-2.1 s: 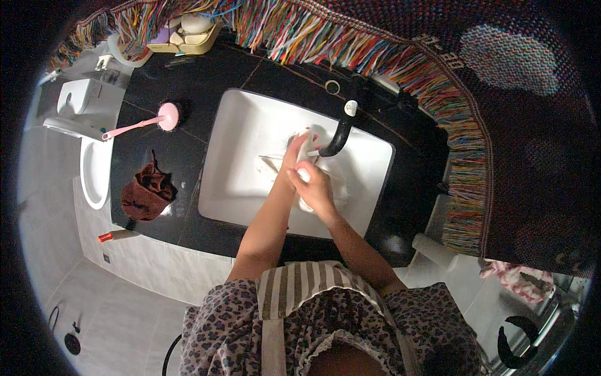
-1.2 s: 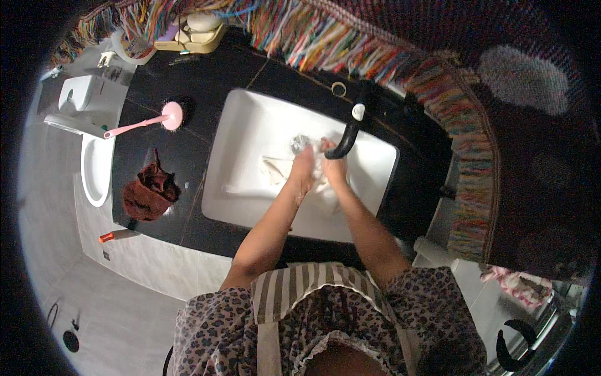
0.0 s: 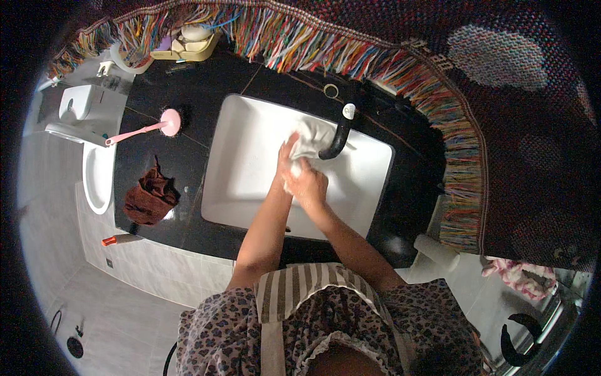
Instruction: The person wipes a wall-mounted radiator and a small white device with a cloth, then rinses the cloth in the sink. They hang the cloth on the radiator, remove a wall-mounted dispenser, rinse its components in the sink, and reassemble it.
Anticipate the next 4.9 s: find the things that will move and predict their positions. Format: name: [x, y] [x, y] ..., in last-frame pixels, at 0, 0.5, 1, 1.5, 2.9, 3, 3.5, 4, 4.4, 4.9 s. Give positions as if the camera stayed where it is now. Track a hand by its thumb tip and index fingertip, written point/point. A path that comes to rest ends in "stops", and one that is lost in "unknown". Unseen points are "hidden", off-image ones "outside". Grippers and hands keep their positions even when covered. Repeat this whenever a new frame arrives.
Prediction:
white cloth: [304, 150] [285, 138] [303, 149] [308, 157] [308, 151] [301, 159] [312, 161] [304, 159] [302, 157] [300, 164]
left hand: [297, 138]/[306, 137] [260, 137]/[245, 127] [300, 139]/[307, 141] [301, 149]/[312, 149] [294, 144]/[305, 148] [286, 137]/[303, 142] [305, 138]/[307, 142] [277, 143]/[265, 154] [297, 148]/[299, 143] [290, 142]/[283, 134]
right hand: [287, 170]/[298, 162] [329, 146]/[324, 144] [300, 157]/[305, 158] [304, 145]/[309, 153] [312, 152]/[319, 153] [295, 171]/[299, 164] [317, 170]/[324, 145] [312, 170]/[305, 141] [293, 169]/[300, 164] [313, 178]/[316, 167]

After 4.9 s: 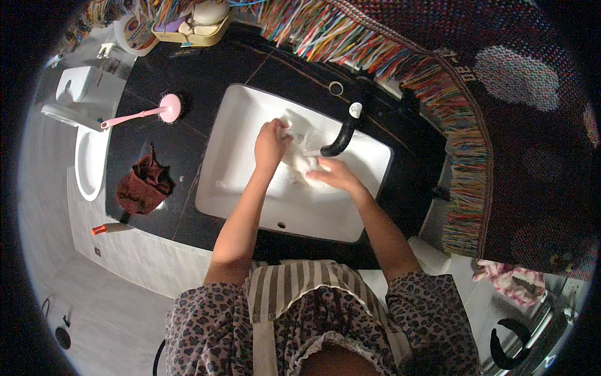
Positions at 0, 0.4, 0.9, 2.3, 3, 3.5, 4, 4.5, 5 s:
white cloth: [300, 160] [312, 153] [316, 162] [325, 181] [313, 170] [303, 184] [302, 185] [312, 153] [312, 157]
left hand: [292, 136]/[285, 127] [284, 124]/[294, 127] [297, 140]/[306, 143] [290, 171]/[314, 193] [304, 149]/[303, 133] [306, 195]/[302, 176] [306, 196]/[299, 175] [320, 161]/[311, 144] [325, 166]/[315, 152]
right hand: [312, 174]/[315, 164] [316, 152]/[319, 135] [308, 139]/[315, 141] [343, 214]/[345, 165] [341, 195]/[341, 176] [317, 158]/[313, 149] [298, 150]/[302, 140] [325, 152]/[324, 147] [382, 113]/[376, 116]

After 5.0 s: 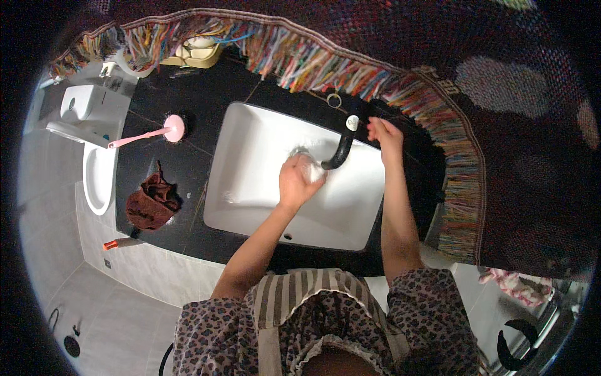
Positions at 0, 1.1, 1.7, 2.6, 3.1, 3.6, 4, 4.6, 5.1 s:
white cloth: [311, 169] [300, 197] [294, 203] [286, 224] [305, 224] [304, 201] [288, 202] [304, 188] [164, 315]
left hand: [324, 177]/[313, 165] [291, 174]/[300, 172] [301, 185]/[307, 184] [302, 244]/[301, 237] [262, 174]/[282, 193] [326, 187]/[317, 193] [295, 187]/[295, 187] [287, 206]/[272, 193] [185, 335]/[193, 331]
right hand: [377, 120]/[371, 123] [292, 199]/[290, 191] [297, 220]/[288, 216] [302, 190]/[267, 185] [305, 238]/[319, 210] [296, 234]/[298, 232] [284, 216]/[283, 212] [322, 184]/[336, 167] [180, 316]/[170, 296]

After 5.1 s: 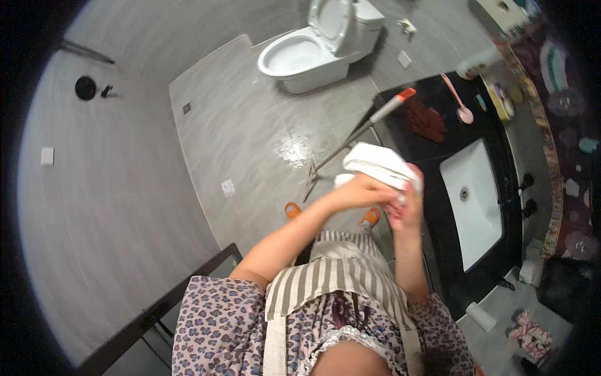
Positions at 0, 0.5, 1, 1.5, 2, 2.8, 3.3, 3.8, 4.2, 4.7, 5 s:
white cloth: [378, 167] [214, 148] [223, 83] [247, 20] outside [287, 9] outside outside outside outside outside
left hand: [390, 198]/[396, 204] [211, 160]/[223, 149] [215, 83]/[228, 84] [227, 30]/[231, 18] outside outside outside outside outside outside outside
right hand: [409, 182]/[410, 165] [220, 196]/[199, 165] [243, 83]/[228, 88] [260, 18]/[262, 19] outside outside outside outside outside outside outside

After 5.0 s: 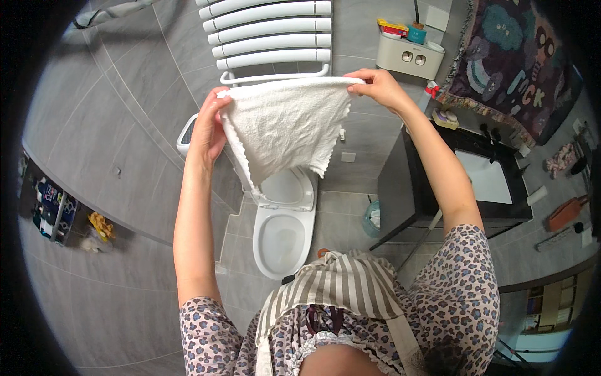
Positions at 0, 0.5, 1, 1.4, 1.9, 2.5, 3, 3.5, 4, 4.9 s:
white cloth: [285, 127] [288, 153] [280, 155] [293, 198] [297, 167] [256, 98] [264, 116] [252, 90] [262, 93] [262, 93]
teal reed diffuser bottle: [416, 34] [416, 34] [416, 34] [416, 34] [416, 34] [416, 34] [416, 34] [416, 34] [412, 35] [446, 88]
left hand: [233, 97]/[234, 92] [224, 140]/[229, 118] [206, 135]/[242, 134] [255, 194]/[254, 195] [251, 167]/[250, 170] [249, 133]/[248, 132] [261, 82]/[257, 84] [297, 70]/[300, 58] [374, 29]/[360, 21] [391, 31]/[382, 23]
right hand: [350, 92]/[345, 81] [357, 103]/[353, 98] [347, 110]/[326, 115] [329, 176]/[329, 175] [330, 127]/[334, 125] [267, 80]/[270, 74] [275, 93]/[274, 82] [376, 82]/[377, 69] [405, 38]/[422, 24] [444, 98]/[447, 79]

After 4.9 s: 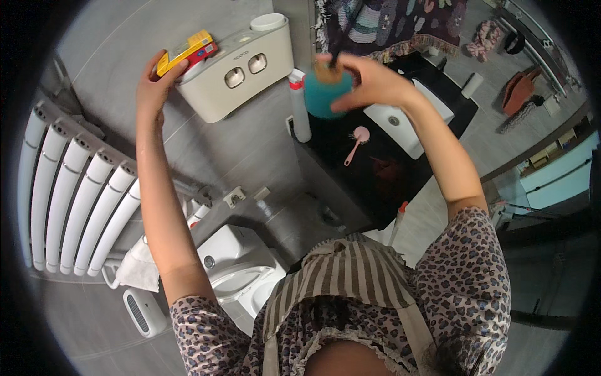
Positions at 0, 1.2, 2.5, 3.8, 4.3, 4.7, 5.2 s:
teal reed diffuser bottle: [328, 89] [342, 121] stops
stacked yellow and red boxes: [188, 54] [286, 152] [336, 144] stops
left hand: [185, 61]/[169, 53] [287, 173]/[264, 154] [213, 108]/[172, 108] [178, 110]/[202, 114] [173, 89]/[201, 106] [174, 93]/[200, 109] [183, 120]/[208, 122]
right hand: [335, 110]/[318, 65] [363, 133]/[357, 119] [308, 110]/[301, 95] [288, 71]/[267, 79] [281, 63]/[262, 68] [281, 65]/[264, 69] [298, 81]/[267, 89]

